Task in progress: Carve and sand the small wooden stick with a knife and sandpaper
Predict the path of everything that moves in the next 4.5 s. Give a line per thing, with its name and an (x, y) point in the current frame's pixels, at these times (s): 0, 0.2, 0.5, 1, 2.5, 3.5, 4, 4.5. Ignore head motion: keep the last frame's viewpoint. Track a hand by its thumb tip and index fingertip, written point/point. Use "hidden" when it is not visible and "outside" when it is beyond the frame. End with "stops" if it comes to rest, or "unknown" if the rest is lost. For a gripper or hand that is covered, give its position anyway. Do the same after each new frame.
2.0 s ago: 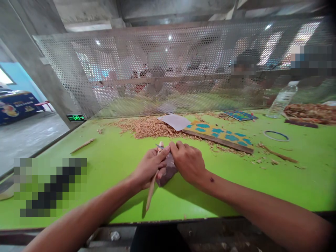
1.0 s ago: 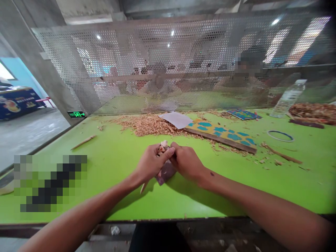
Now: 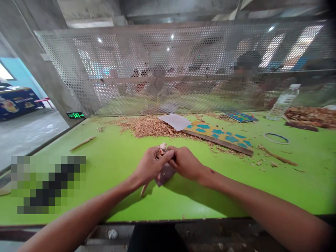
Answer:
left hand: (178, 152)/(168, 163) (179, 152)/(167, 159) (177, 150)/(166, 156) (178, 150)/(166, 157) (175, 150)/(167, 159) (177, 153)/(165, 159) (175, 153)/(161, 160) (179, 150)/(167, 162)
right hand: (166, 156)/(168, 160) (166, 155)/(174, 160) (166, 154)/(174, 159) (166, 154)/(171, 159) (166, 155)/(169, 159) (167, 158)/(172, 162) (168, 155)/(172, 156) (174, 148)/(174, 151)

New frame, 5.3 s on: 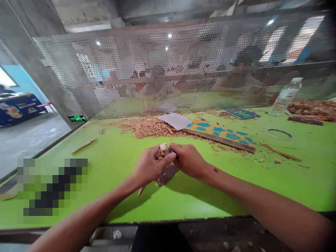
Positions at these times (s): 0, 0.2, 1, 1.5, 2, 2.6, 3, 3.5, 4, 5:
small carved wooden stick: (155, 163) (156, 161) (155, 162) (152, 168) (153, 168) (156, 166) (158, 160) (151, 154) (152, 161) (155, 166)
left hand: (177, 154)/(165, 161) (177, 155)/(168, 161) (176, 153)/(163, 162) (174, 150)/(163, 159) (177, 153)/(167, 161) (180, 156)/(168, 164) (177, 158)/(165, 162) (166, 142)/(163, 142) (169, 147)/(160, 149) (182, 162)/(168, 167)
right hand: (170, 155)/(171, 157) (166, 159)/(169, 162) (170, 154)/(172, 155) (171, 146)/(173, 149) (170, 153)/(171, 156) (170, 155)/(169, 156) (167, 159)/(168, 162) (170, 149)/(178, 156) (173, 149)/(177, 155) (171, 162)/(172, 165)

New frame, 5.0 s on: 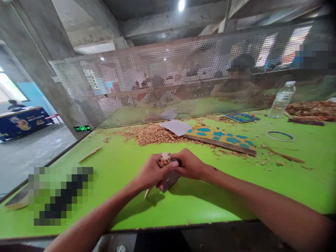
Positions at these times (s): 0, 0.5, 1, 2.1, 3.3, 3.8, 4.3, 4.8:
dark-handled carving knife: (176, 161) (174, 154) (176, 159) (176, 153) (175, 160) (174, 155) (175, 157) (175, 162)
left hand: (183, 166)/(170, 171) (178, 158)/(168, 172) (180, 163)/(167, 171) (174, 156)/(165, 160) (181, 163)/(168, 166) (178, 155)/(168, 166) (180, 159)/(170, 167) (181, 163)/(172, 169)
right hand: (174, 167)/(174, 170) (176, 153)/(176, 156) (175, 162)/(175, 165) (175, 155)/(176, 158) (173, 164)/(173, 170) (178, 155)/(176, 156) (175, 159)/(174, 160) (173, 166)/(171, 171)

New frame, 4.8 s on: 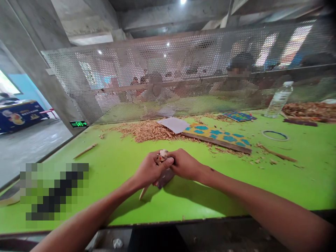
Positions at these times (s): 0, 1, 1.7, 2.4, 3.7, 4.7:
small carved wooden stick: (155, 169) (153, 174) (153, 169) (154, 167) (150, 162) (155, 168)
dark-handled carving knife: (172, 159) (170, 152) (171, 156) (170, 158) (177, 148) (174, 153)
left hand: (177, 160)/(167, 166) (172, 152)/(164, 164) (178, 159)/(166, 165) (177, 159)/(164, 164) (161, 141)/(160, 146) (173, 155)/(167, 158)
right hand: (169, 163)/(167, 169) (173, 152)/(172, 153) (171, 157)/(170, 159) (168, 163)/(167, 169) (172, 147)/(180, 154) (172, 157)/(175, 160)

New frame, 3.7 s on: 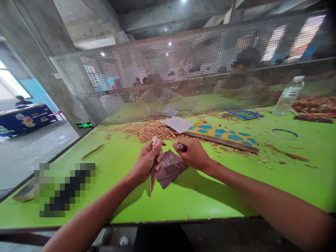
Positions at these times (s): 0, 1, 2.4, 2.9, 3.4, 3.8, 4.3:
small carved wooden stick: (154, 161) (159, 167) (159, 165) (157, 163) (160, 159) stops
dark-handled carving knife: (181, 147) (177, 152) (176, 156) (179, 144) (179, 147) (179, 147) (178, 150)
left hand: (164, 141)/(164, 146) (177, 154)/(171, 157) (180, 157)/(171, 164) (167, 143)/(164, 151) (158, 142)/(167, 141) (160, 143)/(169, 142) (174, 152)/(172, 149)
right hand: (176, 147)/(184, 153) (175, 157)/(179, 160) (173, 159)/(174, 164) (178, 144)/(180, 149) (176, 148)/(179, 155) (174, 147)/(179, 154) (175, 153)/(176, 156)

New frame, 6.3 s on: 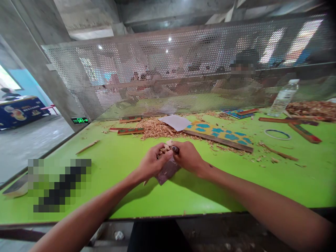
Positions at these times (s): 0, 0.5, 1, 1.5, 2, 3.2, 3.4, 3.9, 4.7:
left hand: (177, 152)/(171, 155) (177, 151)/(173, 152) (172, 148)/(166, 151) (174, 150)/(170, 151) (175, 150)/(163, 160) (171, 148)/(167, 153) (170, 150)/(165, 154) (171, 149)/(166, 152) (171, 149)/(163, 154)
right hand: (173, 153)/(172, 156) (174, 152)/(173, 153) (171, 145)/(180, 152) (174, 147)/(181, 152) (174, 150)/(174, 153) (175, 147)/(176, 150) (172, 153)/(176, 158) (175, 149)/(176, 153) (170, 151)/(174, 156)

